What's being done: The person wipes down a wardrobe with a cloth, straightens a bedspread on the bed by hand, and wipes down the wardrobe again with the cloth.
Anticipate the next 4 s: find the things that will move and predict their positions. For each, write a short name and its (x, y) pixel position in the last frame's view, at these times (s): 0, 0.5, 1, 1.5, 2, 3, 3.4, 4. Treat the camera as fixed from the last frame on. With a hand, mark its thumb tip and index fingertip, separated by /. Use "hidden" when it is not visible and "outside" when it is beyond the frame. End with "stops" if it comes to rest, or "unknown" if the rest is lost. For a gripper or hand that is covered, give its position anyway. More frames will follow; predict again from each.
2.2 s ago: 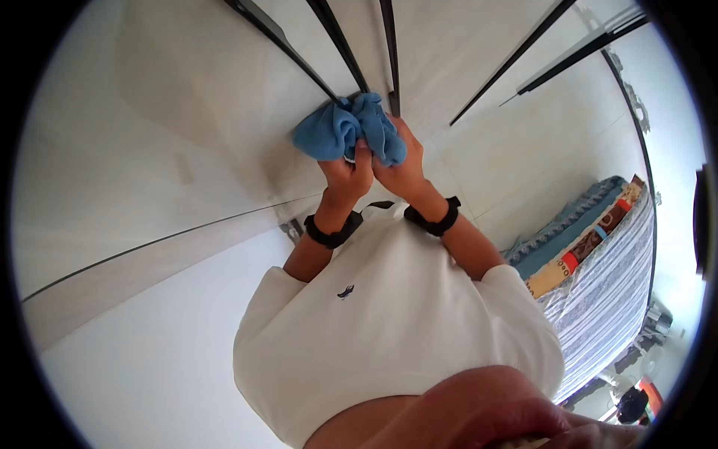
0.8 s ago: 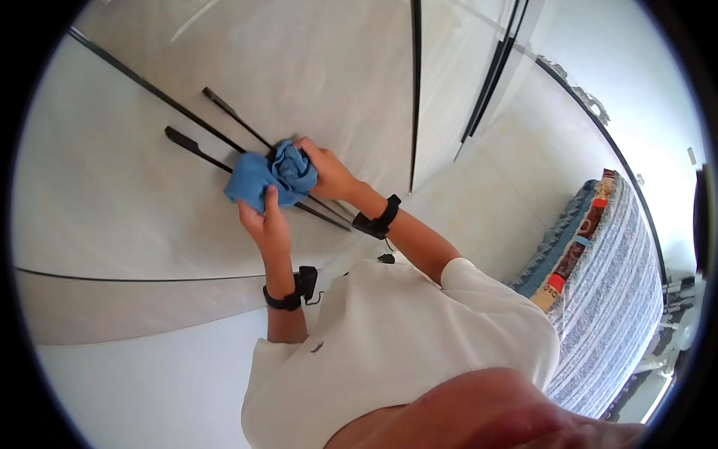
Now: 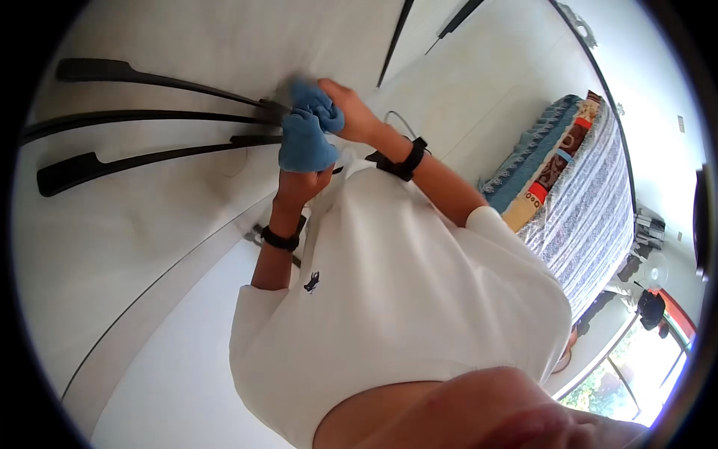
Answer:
blue cleaning cloth: (309, 127) (309, 43) outside outside outside outside hidden outside
left hand: (332, 155)/(328, 134) (346, 54)/(322, 33) outside outside outside outside unknown
right hand: (315, 114)/(304, 87) (332, 40)/(318, 15) outside outside outside outside unknown

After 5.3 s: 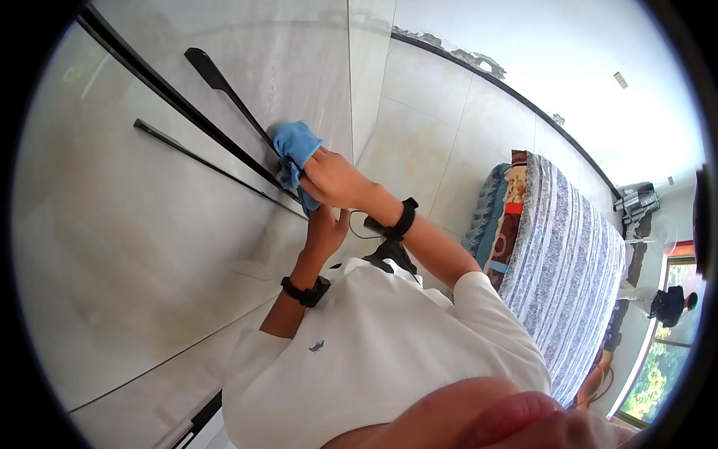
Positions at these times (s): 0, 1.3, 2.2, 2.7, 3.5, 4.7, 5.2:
blue cleaning cloth: (295, 155) (333, 12) (402, 8) outside outside (527, 35) (561, 83)
left hand: (347, 202)/(340, 191) (354, 21)/(342, 10) (382, 15)/(388, 6) outside outside (534, 28)/(533, 23) (575, 68)/(576, 65)
right hand: (303, 175)/(295, 146) (352, 16)/outside outside outside outside (529, 54)/(528, 55) (545, 104)/(549, 110)

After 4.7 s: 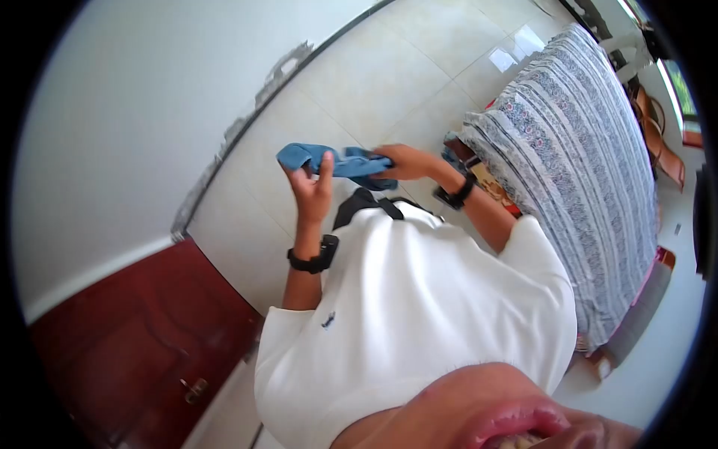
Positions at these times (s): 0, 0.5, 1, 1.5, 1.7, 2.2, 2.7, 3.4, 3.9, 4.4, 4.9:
blue cleaning cloth: (339, 164) (437, 83) (514, 87) (561, 112) (555, 140) (540, 166) (539, 165) (597, 116) (598, 165) (556, 187) (518, 154)
left hand: (328, 154)/(312, 150) (436, 50)/(427, 36) (511, 76)/(534, 63) (547, 111)/(552, 117) (546, 124)/(542, 129) (579, 120)/(580, 120) (598, 99)/(601, 96) (593, 98)/(597, 96) (592, 99)/(595, 98) (595, 101)/(599, 99) (581, 101)/(585, 96)
right hand: (380, 176)/(373, 159) (449, 137)/(457, 131) (500, 118)/(503, 108) (557, 117)/(564, 118) (551, 141)/(549, 145) (553, 154)/(547, 164) (551, 146)/(552, 161) (598, 107)/(600, 110) (607, 158)/(609, 163) (572, 177)/(572, 187) (534, 152)/(530, 165)

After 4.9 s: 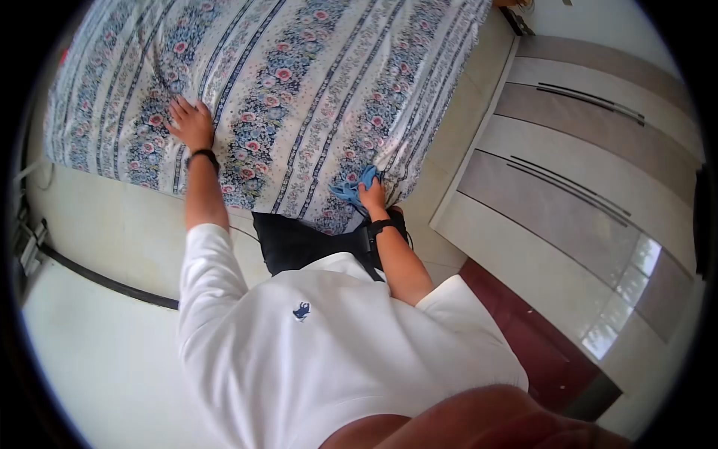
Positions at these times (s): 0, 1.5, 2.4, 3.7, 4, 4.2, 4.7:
blue cleaning cloth: (360, 185) (421, 142) (451, 42) outside stops
striped floral bedspread: (264, 95) (398, 43) outside outside outside outside outside
left hand: (201, 99)/(181, 94) (428, 137)/(410, 135) (531, 47)/(522, 39) outside outside outside outside
right hand: (362, 180)/(376, 173) (479, 151)/(471, 150) (518, 39)/(517, 32) outside outside outside outside

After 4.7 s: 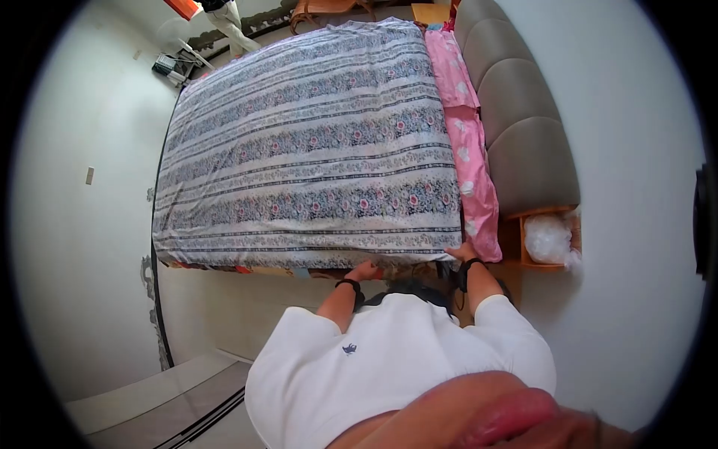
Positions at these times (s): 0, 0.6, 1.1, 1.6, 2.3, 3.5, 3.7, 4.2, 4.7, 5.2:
striped floral bedspread: (314, 152) (318, 156) (310, 159) (309, 166) (299, 163) (305, 180) (314, 175) (314, 179) (337, 176) (330, 176)
left hand: (380, 267)/(377, 268) (366, 245)/(367, 249) (347, 259)/(347, 262) (359, 280)/(360, 284) (340, 264)/(339, 265) (339, 268)/(340, 269) (347, 282)/(350, 284) (430, 269)/(430, 245) (458, 272)/(462, 267) (464, 267)/(469, 263)
right hand: (445, 247)/(455, 240) (458, 249)/(460, 246) (466, 247)/(465, 247) (472, 250)/(468, 252) (473, 251)/(470, 251) (466, 262)/(467, 260) (476, 261)/(477, 257) (465, 262)/(466, 259) (480, 256)/(477, 258) (462, 250)/(464, 251)

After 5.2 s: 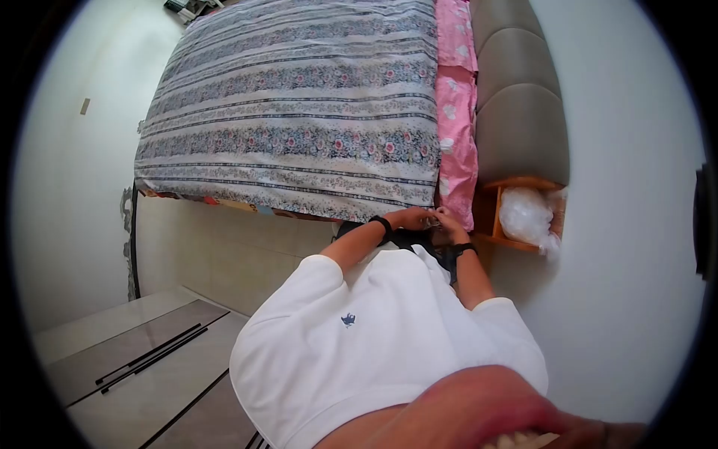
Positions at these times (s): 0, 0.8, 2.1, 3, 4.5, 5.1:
striped floral bedspread: (303, 107) (281, 119) (279, 121) (278, 115) (286, 128) (258, 128)
left hand: (427, 224)/(434, 221) (357, 206)/(358, 207) (329, 215)/(330, 213) (327, 218)/(329, 216) (274, 231)/(278, 234) (224, 224)/(230, 226)
right hand: (430, 207)/(432, 209) (434, 200)/(437, 196) (435, 209)/(439, 205) (436, 208)/(443, 204) (368, 208)/(373, 198) (271, 205)/(272, 187)

